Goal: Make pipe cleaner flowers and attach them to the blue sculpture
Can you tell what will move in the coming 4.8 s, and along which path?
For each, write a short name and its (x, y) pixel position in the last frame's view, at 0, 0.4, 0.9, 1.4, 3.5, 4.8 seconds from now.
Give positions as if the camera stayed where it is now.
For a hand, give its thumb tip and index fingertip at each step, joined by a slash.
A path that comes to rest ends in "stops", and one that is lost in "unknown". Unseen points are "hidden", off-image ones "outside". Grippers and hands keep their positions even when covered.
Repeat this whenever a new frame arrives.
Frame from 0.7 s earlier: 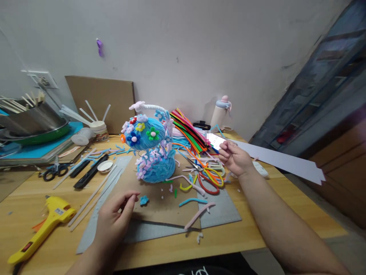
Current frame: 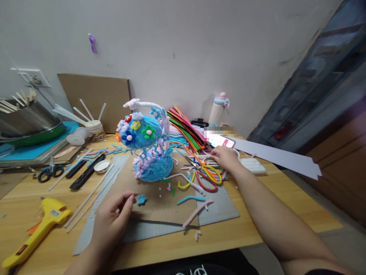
long white pipe cleaner: hidden hidden hidden hidden (170, 174) (164, 190)
left hand: (135, 198)/(138, 197) (135, 198)/(137, 196) (136, 201)/(139, 200) (135, 203)/(138, 201) (153, 194)/(158, 205) (165, 190)/(165, 193)
right hand: (212, 156)/(212, 156) (224, 146)/(222, 146) (204, 147)/(199, 146) (179, 137)/(176, 135) unknown

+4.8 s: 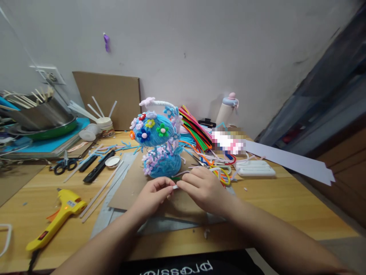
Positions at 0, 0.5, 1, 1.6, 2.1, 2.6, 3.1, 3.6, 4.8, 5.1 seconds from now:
left hand: (177, 187)/(175, 190) (178, 190)/(175, 196) (177, 189)/(173, 196) (174, 192)/(173, 197) (173, 191)/(173, 195) (173, 192)/(174, 195) (172, 191)/(173, 195) (172, 190)/(172, 194) (175, 194)/(176, 199) (172, 191)/(172, 195)
right hand: (183, 186)/(179, 187) (184, 186)/(181, 186) (186, 187)/(182, 186) (178, 200)/(178, 204) (180, 200)/(180, 203) (182, 201)/(182, 205) (181, 199)/(183, 203) (179, 200)/(180, 204) (183, 191)/(177, 190) (182, 194)/(179, 194)

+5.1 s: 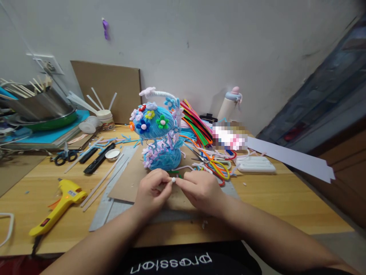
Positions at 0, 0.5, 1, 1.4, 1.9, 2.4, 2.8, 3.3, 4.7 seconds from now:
long white pipe cleaner: (174, 180) (176, 186) (176, 181) (172, 178) (182, 192) (184, 187) (213, 261) (202, 200) (223, 152)
left hand: (171, 183)/(171, 186) (175, 188)/(177, 192) (175, 182)/(173, 188) (172, 178)/(170, 183) (177, 182)/(171, 187) (184, 187)/(184, 191) (202, 202)/(197, 212) (197, 219)/(203, 224) (190, 198)/(199, 192)
right hand: (181, 186)/(178, 186) (179, 190)/(177, 189) (183, 186)/(177, 185) (178, 190)/(173, 191) (176, 184)/(174, 183) (187, 187)/(183, 188) (199, 200)/(202, 197) (206, 150)/(207, 148) (216, 135)/(217, 135)

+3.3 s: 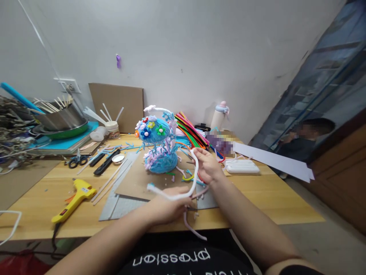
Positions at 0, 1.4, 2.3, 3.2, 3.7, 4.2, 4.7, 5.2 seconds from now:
long white pipe cleaner: (191, 189) (214, 156) (193, 195) (158, 142) (209, 150) (227, 148) (182, 163) (192, 213)
short pink pipe cleaner piece: (200, 193) (200, 193) (200, 193) (200, 193) (204, 210) (200, 169) hidden hidden
left hand: (188, 205)/(193, 209) (183, 190)/(190, 186) (173, 162)/(177, 162) (180, 176)/(180, 181) (198, 219)/(200, 211) (198, 182)/(201, 184) (209, 200)/(213, 196) (188, 212)/(190, 218)
right hand: (194, 150)/(195, 150) (207, 141)/(209, 141) (178, 159)/(180, 158) (181, 177)/(180, 176) (238, 179)/(240, 179) (263, 185)/(267, 184) (214, 192)/(214, 192) (194, 212)/(195, 209)

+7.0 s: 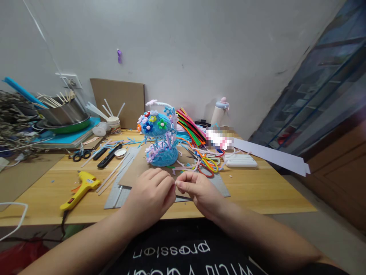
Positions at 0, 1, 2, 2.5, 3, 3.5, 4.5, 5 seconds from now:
long white pipe cleaner: (175, 183) (132, 249) (123, 246) (176, 178) (185, 190) (183, 173) (190, 151) (195, 150)
red and yellow scissors: (206, 162) (206, 162) (206, 162) (206, 162) (206, 162) (206, 162) (221, 156) (215, 196)
left hand: (173, 186)/(172, 191) (174, 213)/(172, 221) (175, 212)/(172, 219) (170, 146)/(172, 147) (175, 159)/(176, 161) (176, 174)/(178, 175) (182, 171)/(179, 177) (191, 169)/(187, 175)
right hand: (175, 184)/(179, 186) (184, 218)/(175, 224) (181, 208)/(174, 213) (178, 170)/(170, 166) (174, 170)/(176, 175) (186, 174)/(191, 180) (225, 160)/(225, 160) (213, 201)/(215, 195)

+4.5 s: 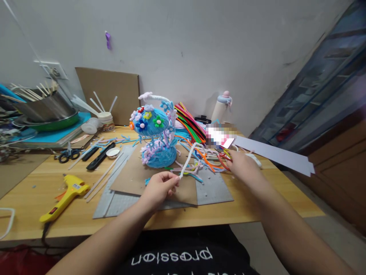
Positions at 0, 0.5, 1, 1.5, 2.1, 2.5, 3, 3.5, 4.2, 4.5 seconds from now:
long white pipe cleaner: (190, 154) (196, 152) (207, 159) (209, 163) (206, 155) (208, 156) (205, 153) (208, 162) hidden hidden
red and yellow scissors: (223, 157) (218, 203) (212, 202) (211, 202) (210, 194) (211, 195) (210, 195) (211, 176) (201, 172) (201, 173)
left hand: (182, 177)/(178, 183) (191, 175)/(187, 181) (196, 183)/(194, 184) (194, 186)/(193, 189) (195, 178)/(194, 179) (196, 177)/(194, 178) (196, 178)/(194, 178) (200, 176)/(197, 178) (119, 203)/(117, 212) (125, 204)/(127, 212)
right hand: (228, 162)/(228, 161) (216, 209)/(218, 202) (204, 205)/(211, 201) (201, 204)/(210, 207) (202, 194)/(209, 195) (200, 199)/(209, 196) (201, 192)/(206, 196) (206, 179)/(214, 185) (199, 182)/(200, 190) (199, 184)/(200, 192)

